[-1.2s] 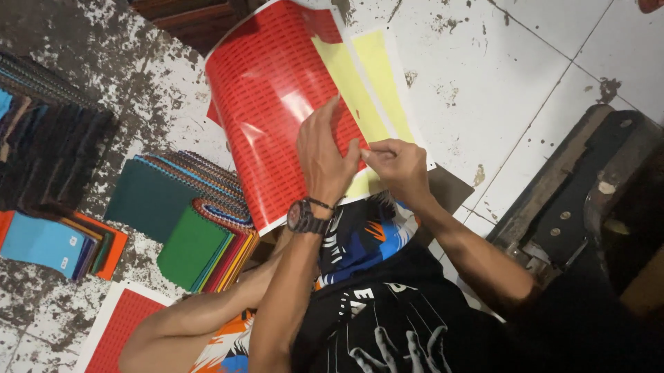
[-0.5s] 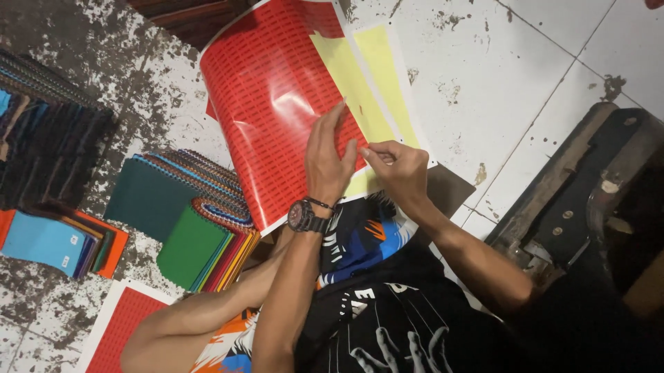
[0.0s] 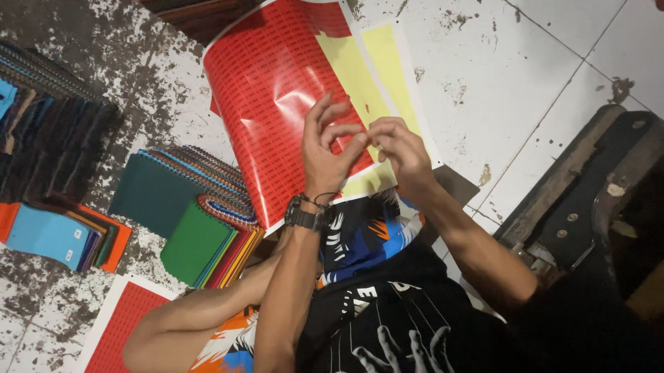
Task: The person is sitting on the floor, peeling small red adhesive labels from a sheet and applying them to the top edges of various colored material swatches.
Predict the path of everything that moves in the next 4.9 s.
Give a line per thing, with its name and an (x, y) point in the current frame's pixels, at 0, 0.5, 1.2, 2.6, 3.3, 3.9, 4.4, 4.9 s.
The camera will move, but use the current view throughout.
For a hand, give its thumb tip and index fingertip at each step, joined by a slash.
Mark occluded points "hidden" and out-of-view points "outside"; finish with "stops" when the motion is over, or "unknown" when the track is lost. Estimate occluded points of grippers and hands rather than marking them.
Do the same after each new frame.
small red label: hidden hidden (364, 150) (120, 205) (124, 199) hidden hidden hidden
small red label: hidden hidden hidden hidden hidden hidden (120, 212) (127, 199)
dark green fabric swatch: (150, 195) (150, 195) (150, 195) (150, 195) (150, 195) (138, 227) (99, 276) (99, 276)
left hand: (363, 136)/(327, 94) (362, 135)/(346, 95) (363, 148)/(311, 111) (117, 243)/(107, 233) (138, 233)/(118, 209) (113, 240)/(67, 229) (122, 238)/(77, 217) (125, 237)/(123, 211)
right hand: (384, 135)/(368, 130) (367, 147)/(372, 141) (371, 152)/(363, 144) (126, 201)/(130, 198) (131, 194)/(140, 192) (132, 190)/(133, 192) (135, 207)/(137, 205) (140, 196)/(143, 194)

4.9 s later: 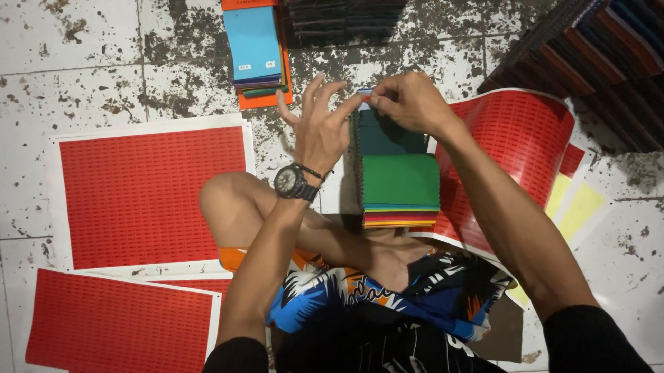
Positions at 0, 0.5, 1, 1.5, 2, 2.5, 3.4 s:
small red label: hidden hidden (349, 96) (360, 102) (363, 106) (367, 99) (366, 99)
pale blue-gray fabric swatch: (367, 102) (367, 102) (372, 115) stops
left hand: (333, 115)/(359, 102) (335, 117)/(366, 96) (330, 106)/(329, 66) (345, 107)/(349, 71) (350, 110)/(355, 77) (336, 119)/(353, 105) (334, 115)/(357, 91)
right hand: (374, 106)/(374, 107) (378, 92)/(382, 81) (387, 117)/(381, 116) (371, 106)/(369, 110) (374, 107)/(372, 114) (373, 98)/(375, 107) (372, 93)/(378, 92)

